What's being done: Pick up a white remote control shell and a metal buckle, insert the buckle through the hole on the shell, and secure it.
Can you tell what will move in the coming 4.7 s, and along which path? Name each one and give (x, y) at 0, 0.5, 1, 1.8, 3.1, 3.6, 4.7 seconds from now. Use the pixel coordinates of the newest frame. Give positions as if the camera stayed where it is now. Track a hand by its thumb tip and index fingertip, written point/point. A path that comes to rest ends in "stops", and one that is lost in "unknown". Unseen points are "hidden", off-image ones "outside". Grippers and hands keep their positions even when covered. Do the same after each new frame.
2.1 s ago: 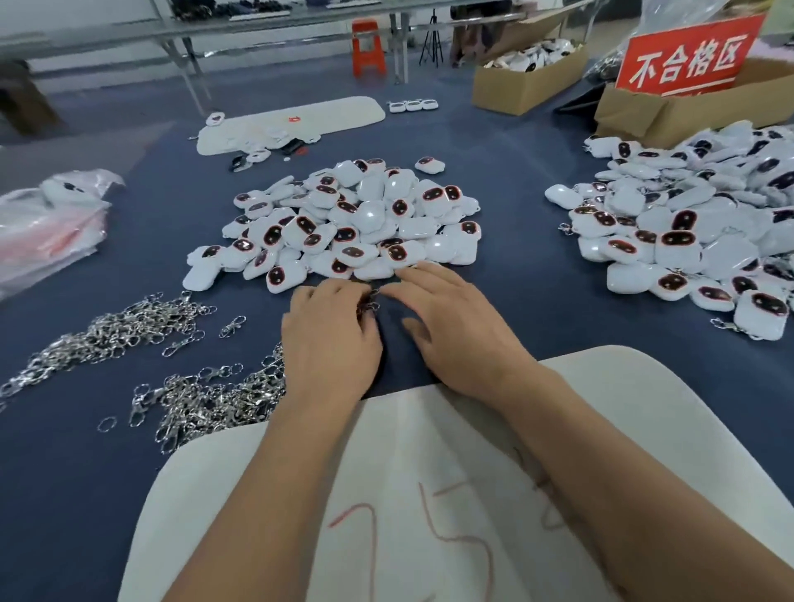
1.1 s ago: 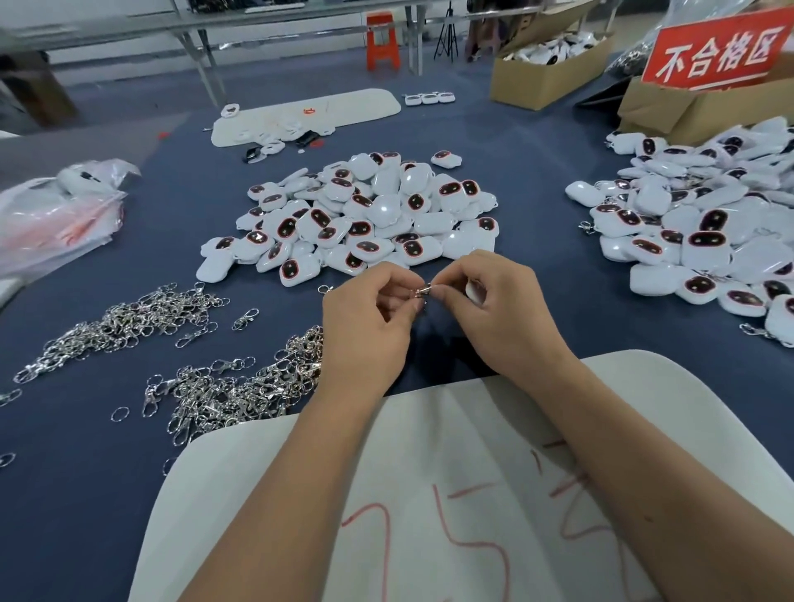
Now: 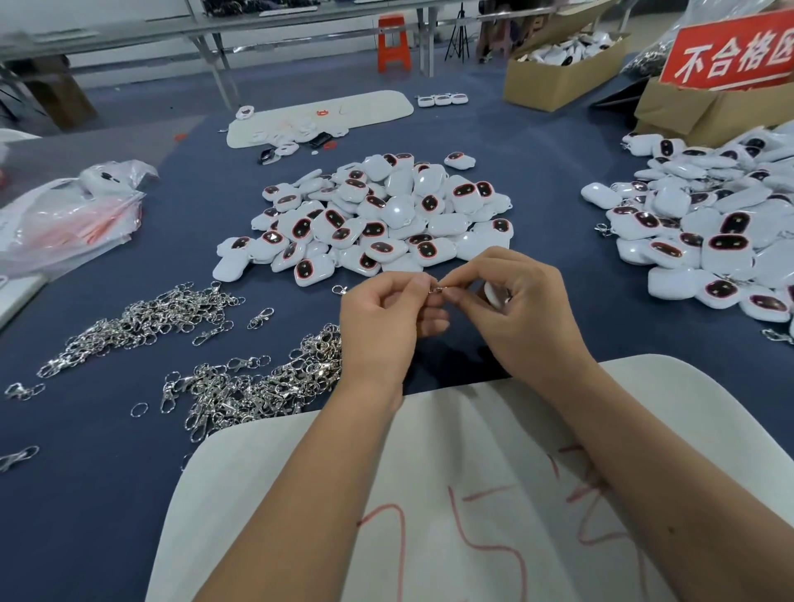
white remote control shell: (494, 294) (493, 294) (491, 294) hidden hidden (503, 281) (504, 284)
metal buckle with ring: (437, 289) (446, 299) (441, 297) (450, 298) (458, 296) (458, 288) (453, 283)
left hand: (419, 282)/(433, 289) (437, 300)/(426, 285) (446, 293)/(432, 293) (438, 292)/(441, 280) (446, 285)/(454, 289) (446, 284)/(454, 286) (441, 285)/(447, 292)
right hand: (451, 291)/(448, 289) (452, 291)/(445, 287) (447, 290)/(453, 298) (451, 287)/(442, 287) (461, 276)/(460, 291) (465, 277)/(465, 285) (463, 283)/(462, 285)

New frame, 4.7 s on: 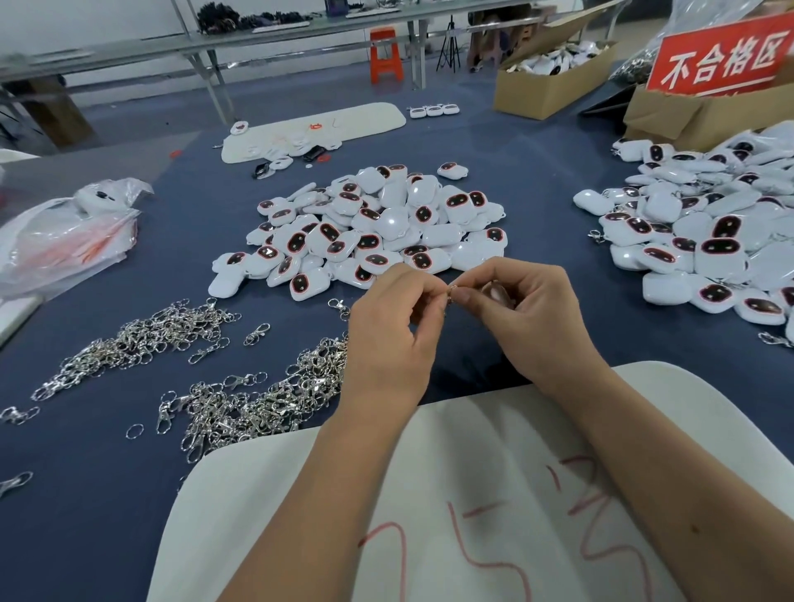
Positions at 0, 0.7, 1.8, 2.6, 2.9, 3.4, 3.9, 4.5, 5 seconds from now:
white remote control shell: (499, 294) (494, 300) (487, 293) (501, 302) (492, 291) (479, 284) (483, 293) (480, 290) (470, 286)
metal buckle with ring: (448, 294) (449, 315) (449, 293) (448, 304) (446, 302) (451, 318) (461, 321) (457, 319) (450, 306)
left hand: (436, 297)/(442, 303) (429, 303)/(436, 309) (433, 294)/(439, 303) (433, 300)/(440, 309) (430, 294)/(435, 303) (436, 309)/(442, 316) (448, 318)/(452, 323) (438, 323)/(446, 325) (442, 298)/(446, 295)
right hand: (458, 294)/(457, 296) (450, 306)/(451, 309) (450, 291)/(445, 297) (458, 301)/(454, 305) (450, 290)/(454, 287) (481, 272)/(467, 267) (472, 277)/(468, 277) (466, 283)/(461, 274) (468, 267)/(462, 275)

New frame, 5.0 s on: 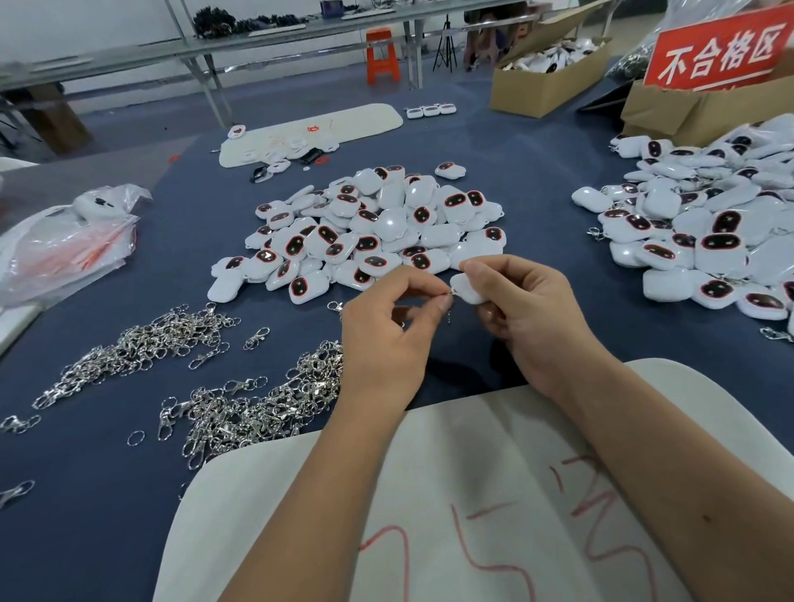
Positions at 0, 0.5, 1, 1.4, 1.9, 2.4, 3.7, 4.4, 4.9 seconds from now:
white remote control shell: (469, 287) (464, 287) (474, 275) (465, 279) (469, 281) (473, 272) (466, 276) (467, 279) (537, 247)
metal buckle with ring: (449, 307) (434, 310) (450, 298) (443, 302) (437, 313) (440, 285) (429, 283) (412, 303) (501, 270)
left hand: (441, 299)/(444, 296) (421, 293)/(427, 296) (442, 292)/(440, 291) (432, 294)/(432, 285) (428, 301)/(440, 299) (433, 291)/(434, 287) (422, 289)/(421, 279) (427, 303)/(440, 301) (486, 281)/(494, 269)
right hand: (467, 267)/(461, 276) (454, 280)/(448, 285) (481, 257)/(457, 272) (475, 263)/(452, 273) (454, 281)/(449, 284) (472, 271)/(454, 268) (452, 279)/(449, 270) (454, 281)/(452, 281) (537, 224)/(526, 238)

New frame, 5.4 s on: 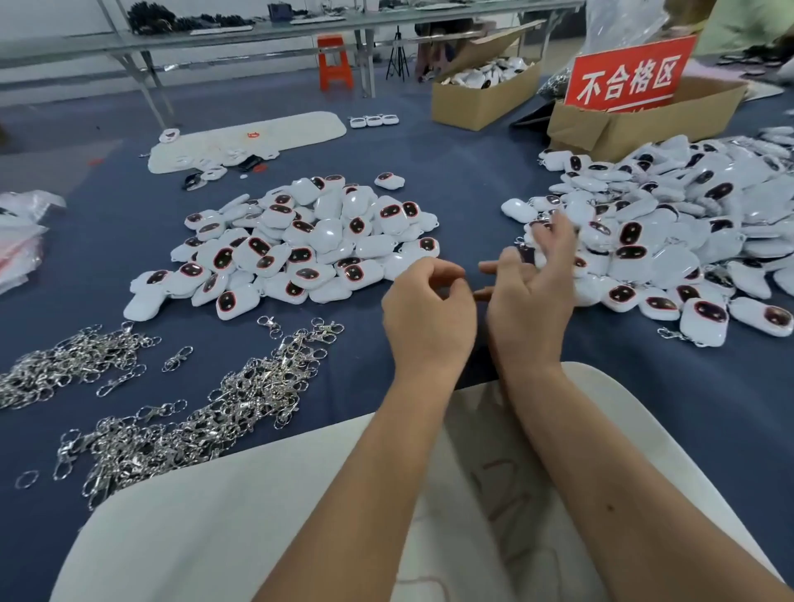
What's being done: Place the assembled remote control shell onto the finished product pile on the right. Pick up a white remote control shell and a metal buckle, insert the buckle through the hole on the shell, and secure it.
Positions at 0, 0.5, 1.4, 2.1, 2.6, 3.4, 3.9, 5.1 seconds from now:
white remote control shell: hidden hidden (389, 284) (392, 346) (405, 337) (420, 313) (414, 313) (412, 323)
metal buckle with ring: hidden hidden hidden (343, 309) (353, 301) (367, 317) (363, 324) (370, 317)
left hand: (456, 279)/(466, 271) (330, 329)/(311, 312) (310, 296)/(316, 294) (335, 301)/(334, 283) (335, 301)/(332, 306) (361, 312)/(363, 315) (350, 306)/(358, 309) (349, 307)/(360, 309)
right hand: (516, 252)/(557, 206) (349, 332)/(319, 290) (380, 284)/(388, 281) (339, 319)/(338, 330) (369, 299)/(374, 312) (378, 306)/(383, 302) (368, 298)/(366, 307) (366, 298)/(363, 300)

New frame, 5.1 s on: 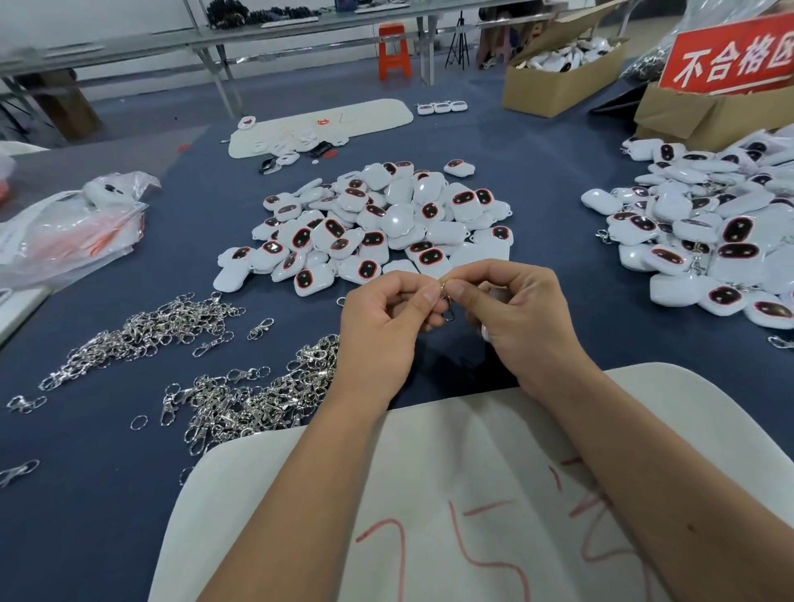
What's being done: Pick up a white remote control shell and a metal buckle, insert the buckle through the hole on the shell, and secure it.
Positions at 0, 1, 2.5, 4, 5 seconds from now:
white remote control shell: (491, 310) (501, 298) (494, 300) (500, 295) (508, 298)
right hand: (445, 282)/(443, 284) (453, 286)/(444, 291) (462, 281)/(454, 289) stops

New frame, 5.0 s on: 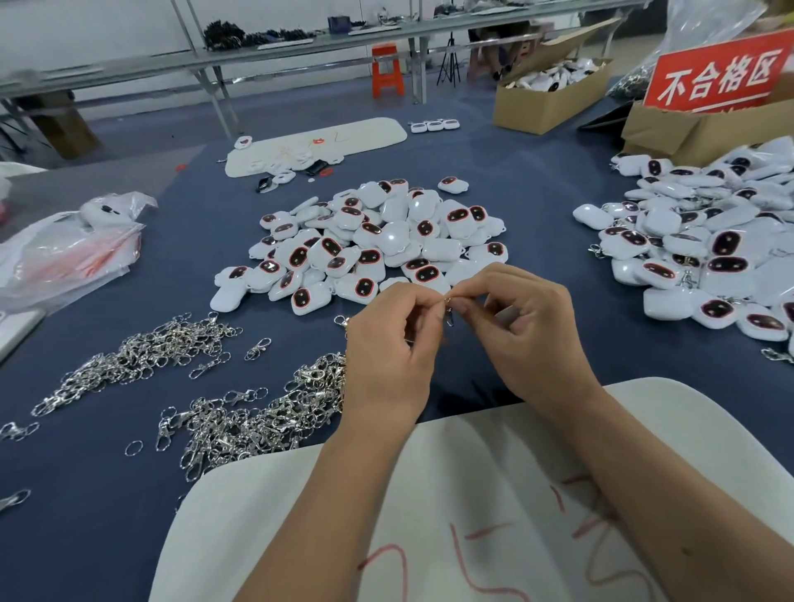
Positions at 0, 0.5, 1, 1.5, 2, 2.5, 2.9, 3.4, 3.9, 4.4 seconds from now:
white remote control shell: (505, 315) (495, 304) (487, 294) (479, 299) (477, 302) (476, 296) (484, 296) (480, 296) (468, 295) (465, 290)
metal buckle with ring: (448, 310) (447, 307) (453, 328) (462, 333) (460, 335) (458, 340) (456, 315) (457, 330) (418, 322) (427, 320)
left hand: (436, 303)/(443, 311) (435, 297)/(444, 302) (442, 326)/(447, 335) (445, 334)/(453, 337) (443, 338)/(451, 338) (446, 328)/(448, 339) (452, 314)/(448, 316) (445, 316)/(444, 321) (425, 314)/(431, 311) (422, 303)/(420, 300)
right hand: (458, 302)/(450, 308) (452, 294)/(449, 301) (472, 294)/(486, 265) (473, 281)/(464, 289) (474, 289)/(467, 298) (466, 287)/(477, 295) (480, 276)/(483, 288) (477, 275)/(482, 287) (453, 283)/(475, 287) (456, 285)/(452, 278)

